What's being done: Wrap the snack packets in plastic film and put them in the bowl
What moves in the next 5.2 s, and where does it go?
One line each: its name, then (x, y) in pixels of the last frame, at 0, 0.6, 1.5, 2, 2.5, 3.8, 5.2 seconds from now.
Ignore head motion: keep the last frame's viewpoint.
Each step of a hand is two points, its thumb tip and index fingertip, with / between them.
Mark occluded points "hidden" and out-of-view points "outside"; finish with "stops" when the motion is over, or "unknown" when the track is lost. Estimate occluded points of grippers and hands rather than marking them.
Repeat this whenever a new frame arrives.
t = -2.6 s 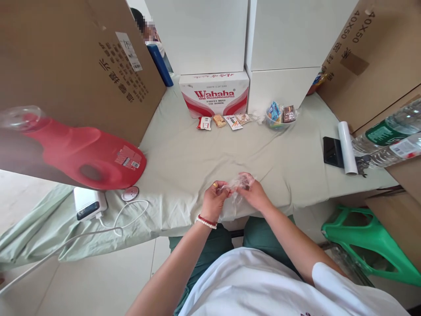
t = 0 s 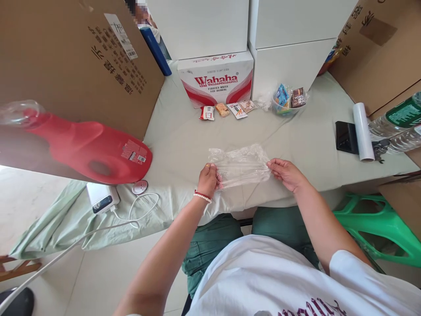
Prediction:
clear plastic film sheet: (241, 167) (238, 164) (244, 165) (251, 170) (248, 167) (250, 163) (244, 159)
left hand: (218, 161)/(216, 169) (216, 159)/(216, 167) (222, 170)/(226, 165) (231, 184)/(223, 164) (232, 186)/(220, 161) (227, 140)/(221, 145) (220, 130)/(217, 132)
right hand: (266, 163)/(269, 169) (261, 164)/(262, 160) (267, 167)/(274, 168) (280, 154)/(283, 157) (268, 138)/(275, 135) (232, 195)/(227, 185) (232, 195)/(227, 185)

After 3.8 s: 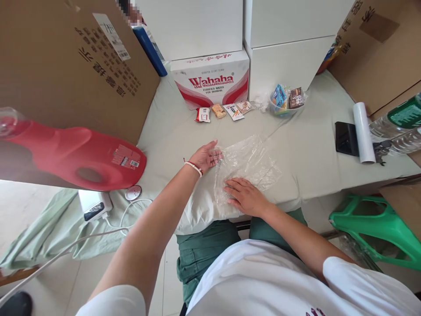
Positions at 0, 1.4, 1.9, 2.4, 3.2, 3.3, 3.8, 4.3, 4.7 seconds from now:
left hand: (222, 144)/(216, 149) (215, 133)/(212, 134) (218, 133)/(218, 132) unknown

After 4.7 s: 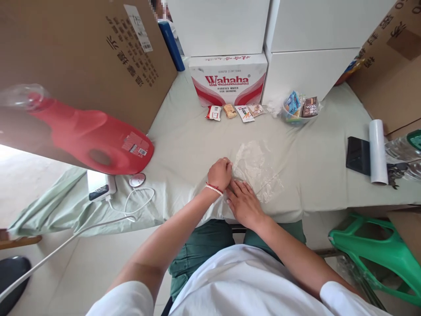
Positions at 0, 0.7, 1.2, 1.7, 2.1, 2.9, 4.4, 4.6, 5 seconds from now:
clear plastic film sheet: (255, 171) (254, 169) (240, 170) (242, 172) stops
white snack packet: (245, 113) (245, 113) (245, 113) (245, 113) (243, 109) (236, 166) (245, 170) stops
small beige snack packet: (257, 110) (257, 110) (257, 110) (257, 110) (257, 110) (257, 110) hidden (253, 113) (250, 137)
left hand: (229, 163)/(230, 167) (238, 168)/(241, 161) (232, 169)/(226, 155) (224, 172)/(220, 156) (223, 172)/(219, 157) (222, 171)/(220, 156) stops
right hand: (228, 200)/(223, 187) (227, 197)/(224, 186) (236, 179)/(235, 163) (260, 136)/(262, 130) (248, 117)/(247, 115) (243, 174)/(237, 163) (246, 106)/(248, 100) (254, 116)/(254, 112) (249, 140)/(244, 134)

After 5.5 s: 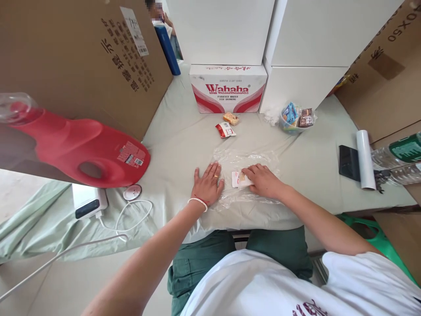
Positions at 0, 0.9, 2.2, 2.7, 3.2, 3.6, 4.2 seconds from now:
clear plastic film sheet: (246, 180) (246, 180) (246, 180) (246, 180) (244, 171) (244, 171) (239, 179)
white snack packet: (239, 179) (259, 167) (248, 179) (248, 179) (248, 179) (248, 179) (241, 179)
small beige snack packet: (244, 179) (259, 166) (244, 177) (244, 177) (244, 177) (244, 177) (238, 178)
left hand: (222, 179)/(222, 165) (230, 183)/(221, 164) (216, 179)/(220, 172) (213, 211)/(222, 191) (217, 170)/(216, 170) (223, 169)/(215, 165) (216, 168)/(215, 170)
right hand: (252, 185)/(243, 171) (266, 178)/(258, 162) (250, 209)/(246, 190) (264, 193)/(256, 191) (267, 167)/(264, 169) (245, 158)/(244, 155) (243, 190)/(233, 187)

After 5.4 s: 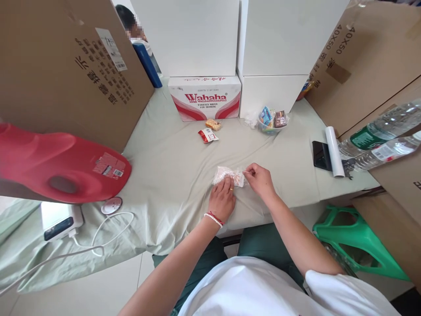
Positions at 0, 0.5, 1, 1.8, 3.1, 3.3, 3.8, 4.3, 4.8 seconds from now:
clear plastic film sheet: (230, 176) (225, 173) (231, 172) (293, 127) (277, 115) stops
white snack packet: (230, 177) (225, 174) (231, 172) (293, 127) (277, 115) stops
clear plastic film sheet: hidden hidden hidden hidden (248, 117) (249, 124) (235, 166) (238, 169) (198, 194)
left hand: (230, 194)/(234, 178) (216, 211)/(224, 205) (207, 204)/(207, 196) (194, 210)/(197, 202) (186, 219)/(191, 205) (186, 219)/(192, 205) (196, 206)/(195, 199) (234, 174)/(235, 170) (197, 200)/(195, 201)
right hand: (243, 172)/(244, 174) (211, 181)/(219, 172) (237, 169)/(231, 166) (301, 124)/(303, 117) (236, 122)/(235, 123) (249, 131)/(247, 132) (253, 177)/(254, 177) (246, 178)/(247, 173) (248, 130)/(245, 123)

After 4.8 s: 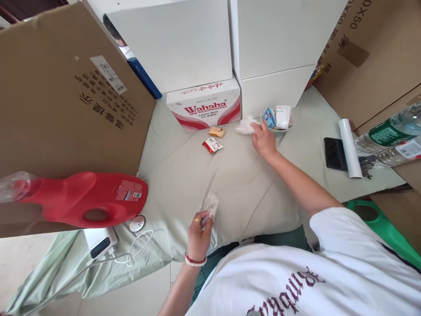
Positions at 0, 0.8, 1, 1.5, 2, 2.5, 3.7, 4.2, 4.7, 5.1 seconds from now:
clear plastic film sheet: (210, 208) (205, 202) (223, 200) (232, 202) (231, 202) (242, 201) (240, 196) (241, 194) (240, 197) (240, 197)
crumpled clear plastic film: (246, 126) (255, 120) stops
left hand: (210, 215)/(209, 215) (203, 207)/(209, 209) (222, 207)/(221, 205) (213, 206)/(210, 203) (203, 207)/(203, 202) (231, 191)/(231, 190) (209, 193)/(209, 192) (226, 193)/(223, 181) (224, 194)/(215, 180) (221, 192)/(217, 180)
right hand: (253, 137)/(249, 129) (234, 143)/(235, 141) (231, 185)/(227, 183) (248, 188)/(249, 186) (254, 195)/(260, 198) (261, 200)/(260, 208) (251, 166)/(255, 168) (252, 165)/(249, 161) (271, 237)/(259, 227) (246, 210)/(244, 212)

